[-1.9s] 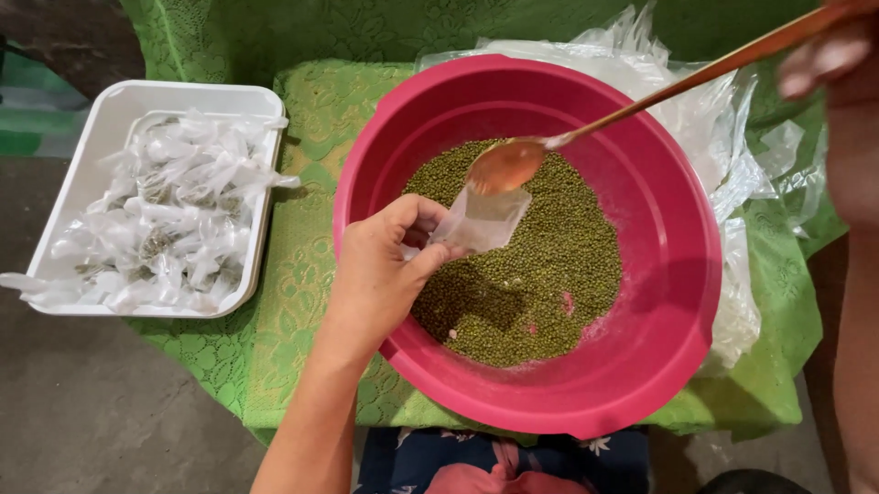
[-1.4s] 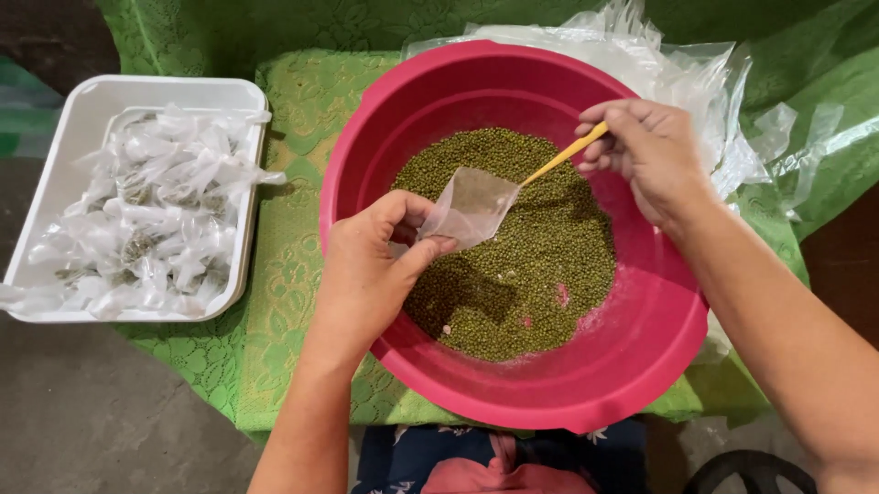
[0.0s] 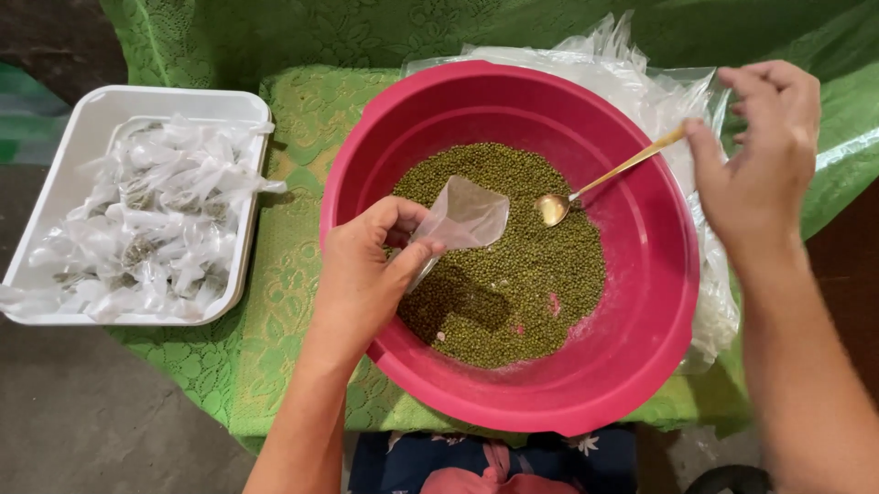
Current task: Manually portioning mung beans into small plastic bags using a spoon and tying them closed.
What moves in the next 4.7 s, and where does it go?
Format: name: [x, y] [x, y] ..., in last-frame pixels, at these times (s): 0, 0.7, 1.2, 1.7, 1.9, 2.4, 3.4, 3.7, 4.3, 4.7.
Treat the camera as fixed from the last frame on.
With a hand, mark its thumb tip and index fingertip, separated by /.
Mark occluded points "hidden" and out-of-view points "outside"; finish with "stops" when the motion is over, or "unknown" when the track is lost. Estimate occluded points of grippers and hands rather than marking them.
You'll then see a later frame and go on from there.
small clear plastic bag: [450, 226] [490, 208] [539, 150] [570, 177] [586, 194] [547, 157] [503, 176] [500, 189] [492, 225] [515, 249]
left hand: [439, 247]/[436, 230] [500, 211]/[510, 251] [511, 220]/[508, 258] [547, 256]/[521, 296] [547, 271]/[513, 305] [493, 124]/[477, 139] [503, 178]/[501, 179] [505, 195]/[505, 194] [484, 187]/[506, 214] [497, 264]/[513, 258]
right hand: [680, 125]/[701, 93] [545, 117]/[538, 133] [646, 120]/[558, 92] [573, 88]/[581, 168] [620, 66]/[619, 151] [617, 184]/[619, 215] [507, 218]/[524, 192] [514, 212]/[516, 209] [496, 213]/[501, 197] [535, 244]/[543, 243]

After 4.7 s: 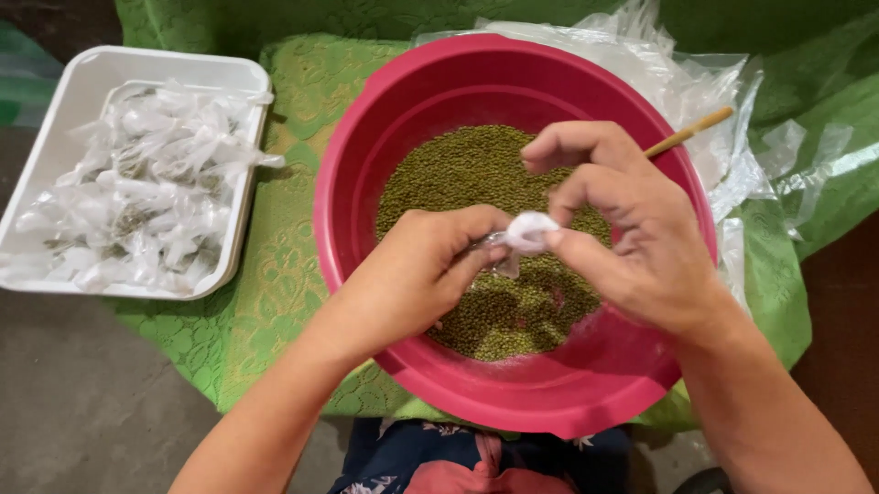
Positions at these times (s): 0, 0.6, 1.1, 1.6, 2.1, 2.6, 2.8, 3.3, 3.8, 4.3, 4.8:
small clear plastic bag: hidden hidden hidden [716, 291] [816, 170] [492, 307] [505, 291] [533, 208] [517, 228] [484, 240] [517, 200]
left hand: [502, 251]/[520, 246] outside/[70, 22] [470, 268]/[456, 202] [494, 287]/[479, 235] [466, 267]/[480, 246] [521, 252]/[527, 200] [525, 232]/[528, 194] [568, 278]/[528, 208] [505, 253]/[487, 220] [545, 285]/[513, 260] [510, 265]/[516, 259]
right hand: [545, 231]/[554, 231] [707, 337]/[702, 305] [636, 315]/[629, 317] [732, 282]/[746, 277] [842, 194]/[809, 196] [497, 353]/[492, 356] [663, 280]/[651, 263] [590, 213]/[586, 224] [605, 215]/[574, 188] [528, 243]/[523, 249] [537, 246]/[525, 233]

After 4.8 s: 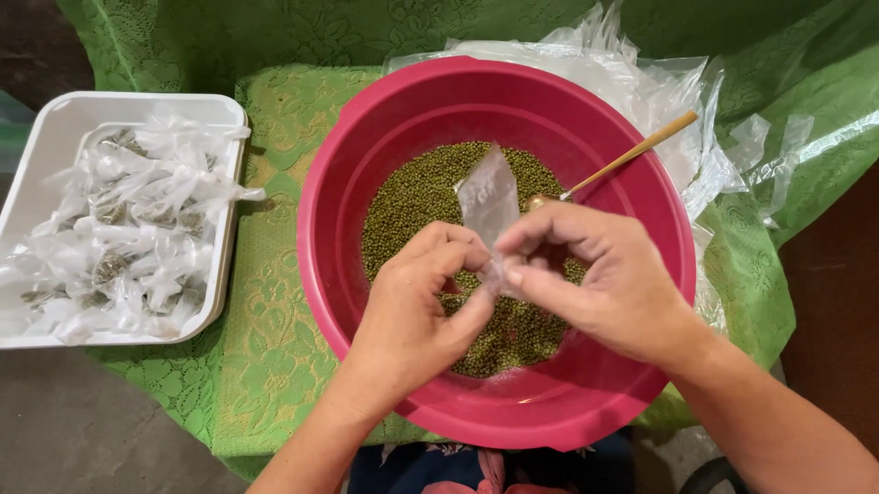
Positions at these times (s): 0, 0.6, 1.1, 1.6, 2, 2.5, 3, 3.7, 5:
gold metal spoon: [614, 163] [614, 163] [614, 163] [614, 163] [614, 163] [606, 195] [578, 210] [613, 264] [616, 228]
small clear plastic bag: [490, 222] [477, 240] [493, 263] [467, 237] [478, 309] [418, 290] [442, 281] [463, 291] [447, 288]
left hand: [490, 286]/[494, 281] [480, 266]/[477, 268] [487, 288]/[479, 262] [475, 295]/[505, 245] [493, 324]/[490, 278] [457, 284]/[428, 309] [457, 309]/[440, 243] [456, 307]/[443, 248] [472, 302]/[457, 279]
right hand: [513, 266]/[501, 255] [502, 277]/[501, 283] [526, 256]/[513, 241] [481, 289]/[480, 283] [544, 301]/[520, 268] [602, 216]/[614, 199] [590, 214]/[601, 230] [657, 266]/[619, 242] [645, 237]/[632, 208]

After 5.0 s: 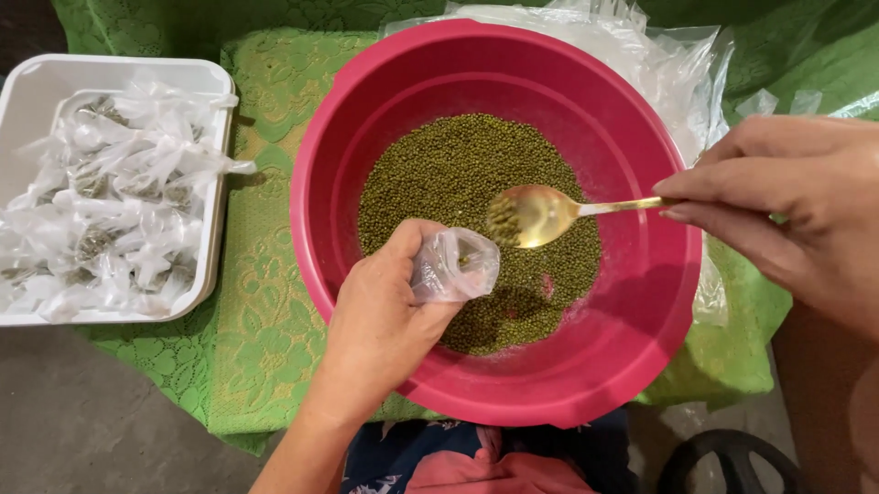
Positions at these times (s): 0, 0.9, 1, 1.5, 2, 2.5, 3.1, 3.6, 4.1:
gold metal spoon: [632, 204] [643, 229] stops
small clear plastic bag: [452, 268] [451, 276] [446, 276] [458, 240] [489, 223] [506, 224] [528, 219] [542, 236] [602, 163]
left hand: [479, 282]/[462, 258] [478, 283]/[462, 276] [476, 288]/[462, 276] [450, 282]/[458, 286] [481, 297]/[464, 297] [474, 287]/[477, 314] [505, 311]/[471, 209] [500, 301]/[527, 291] [552, 308]/[518, 328]
right hand: [662, 214]/[649, 184] [502, 297]/[476, 245] [482, 289]/[472, 270] [508, 221]/[505, 225] [453, 292]/[420, 244] [517, 155]/[502, 225] [569, 129]/[528, 208] [645, 29]/[582, 146] [515, 227]/[490, 267]

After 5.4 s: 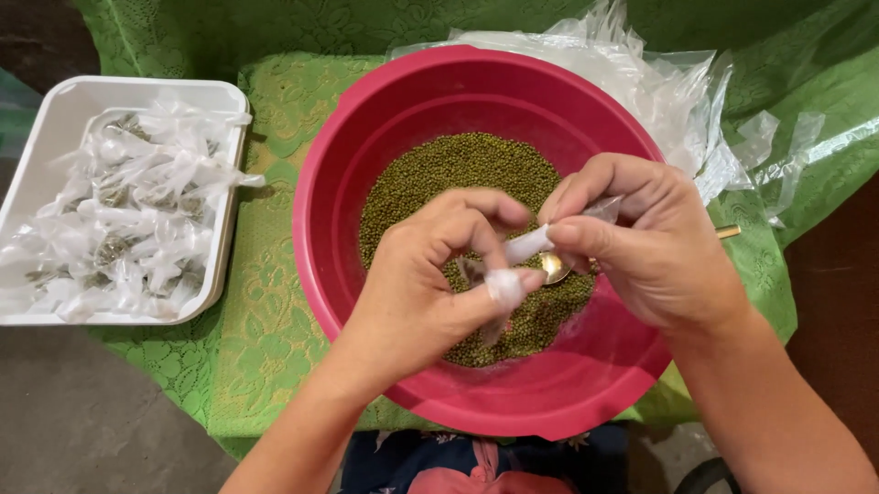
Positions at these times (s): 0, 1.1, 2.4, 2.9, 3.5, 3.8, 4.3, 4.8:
small clear plastic bag: [522, 254] [482, 279] hidden hidden hidden hidden hidden hidden
small clear plastic bag: hidden hidden hidden [690, 229] [604, 208] [447, 134] [496, 209] [467, 258]
left hand: [536, 279]/[502, 289] [481, 286]/[487, 333] [219, 224]/[207, 185] [427, 275]/[425, 250] [564, 268]/[568, 225] [479, 189]/[499, 180] [502, 262]/[508, 256] [489, 277]/[462, 289]
right hand: [556, 231]/[559, 218] [496, 292]/[494, 287] [763, 270]/[774, 246] [667, 234]/[687, 214] [588, 327]/[581, 334] [495, 378]/[500, 385] [494, 306]/[483, 301] [617, 269]/[597, 251]

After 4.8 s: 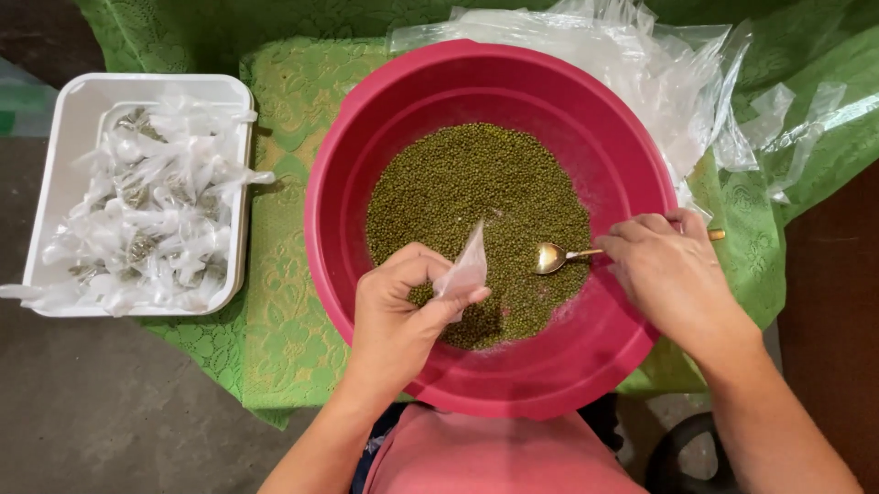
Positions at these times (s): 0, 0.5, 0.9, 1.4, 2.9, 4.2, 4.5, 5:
gold metal spoon: [625, 247] [590, 234] [586, 233] [526, 244] [529, 241] [632, 222] [641, 201] [605, 226]
small clear plastic bag: [464, 270] [501, 273] [488, 271] [462, 272] [456, 274] [459, 273] [467, 277] [465, 285]
left hand: [484, 293]/[459, 305] [518, 306]/[538, 279] [447, 271]/[426, 263] [448, 239]/[419, 235] [448, 261]/[415, 206] [454, 263]/[464, 243] [459, 272]/[469, 279] [454, 265]/[482, 252]
right hand: [611, 265]/[593, 246] [617, 246]/[598, 235] [600, 232]/[592, 237] [536, 251]/[531, 249] [534, 239]/[529, 238] [692, 226]/[641, 197] [696, 205]/[650, 180] [649, 223]/[604, 206]

